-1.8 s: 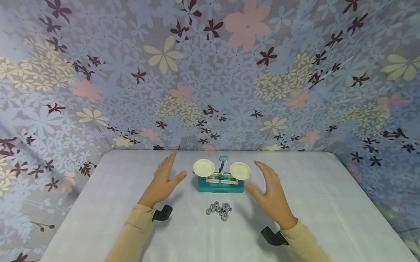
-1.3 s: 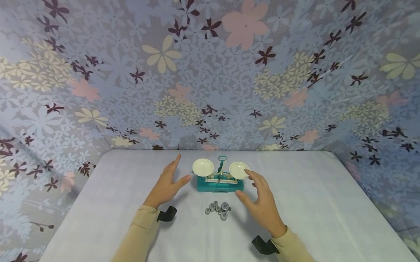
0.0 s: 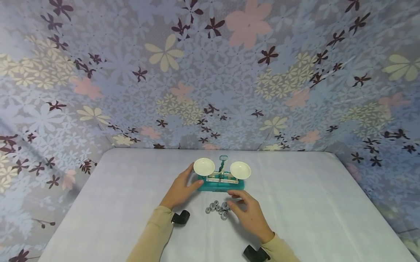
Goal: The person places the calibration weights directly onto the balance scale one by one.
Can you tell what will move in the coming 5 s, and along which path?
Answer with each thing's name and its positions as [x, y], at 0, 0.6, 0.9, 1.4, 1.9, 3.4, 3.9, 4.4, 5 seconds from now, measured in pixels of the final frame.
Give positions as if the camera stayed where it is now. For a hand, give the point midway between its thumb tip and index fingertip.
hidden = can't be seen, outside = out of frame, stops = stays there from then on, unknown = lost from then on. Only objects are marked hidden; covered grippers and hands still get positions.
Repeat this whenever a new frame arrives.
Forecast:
large metal calibration weight: [225, 206] [225, 206] [224, 206] [225, 206] [225, 206] [226, 184] [229, 175] [234, 169] [240, 165]
right hand: [233, 196] [230, 200] [230, 203] [230, 203] [230, 202] [233, 180] [236, 171] [242, 165] [248, 161]

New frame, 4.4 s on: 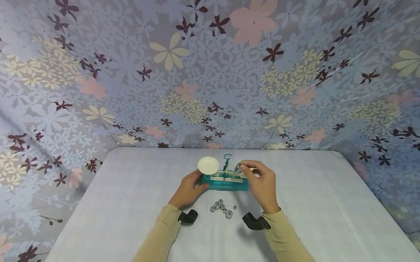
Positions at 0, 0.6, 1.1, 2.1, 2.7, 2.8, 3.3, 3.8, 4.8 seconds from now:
large metal calibration weight: [238, 168] [244, 164] [246, 164] stops
right hand: [247, 164] [253, 159] [254, 159] [254, 161] [253, 161] [254, 161] [255, 159] [251, 160] [243, 172]

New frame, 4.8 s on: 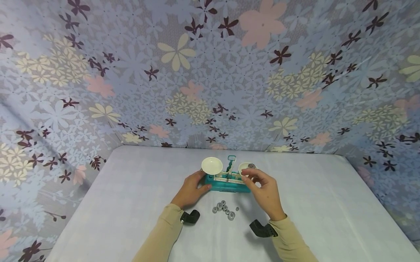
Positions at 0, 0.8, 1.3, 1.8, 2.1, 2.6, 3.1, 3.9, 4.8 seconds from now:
medium metal calibration weight: [231, 216] [231, 216] [231, 216] [231, 216] [231, 216] [231, 216] [231, 216] [231, 216] [231, 201]
right hand: [247, 173] [236, 188] [235, 200] [235, 210] [236, 211] [237, 213] [236, 213] [237, 212] [238, 197]

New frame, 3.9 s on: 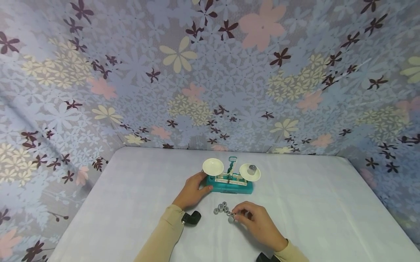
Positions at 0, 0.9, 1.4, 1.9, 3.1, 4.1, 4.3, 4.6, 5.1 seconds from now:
medium metal calibration weight: [232, 218] [232, 202] [236, 192] [238, 184] [247, 174] [252, 173] stops
right hand: [238, 213] [239, 198] [243, 189] [246, 181] [253, 170] [258, 170] stops

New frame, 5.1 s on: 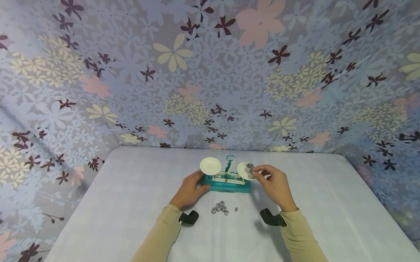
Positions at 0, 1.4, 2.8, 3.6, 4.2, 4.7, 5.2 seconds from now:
right hand: [258, 170] [260, 170] [243, 190] [239, 201] [239, 206] stops

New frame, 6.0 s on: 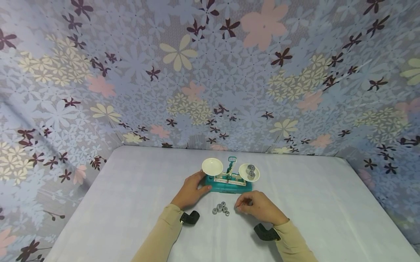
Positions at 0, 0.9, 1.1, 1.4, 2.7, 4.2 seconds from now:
tiny metal calibration weight: [237, 209] [238, 201] [238, 200] [239, 197] [247, 181] [248, 177]
right hand: [242, 206] [242, 200] [243, 198] [244, 194] [252, 180] [253, 176]

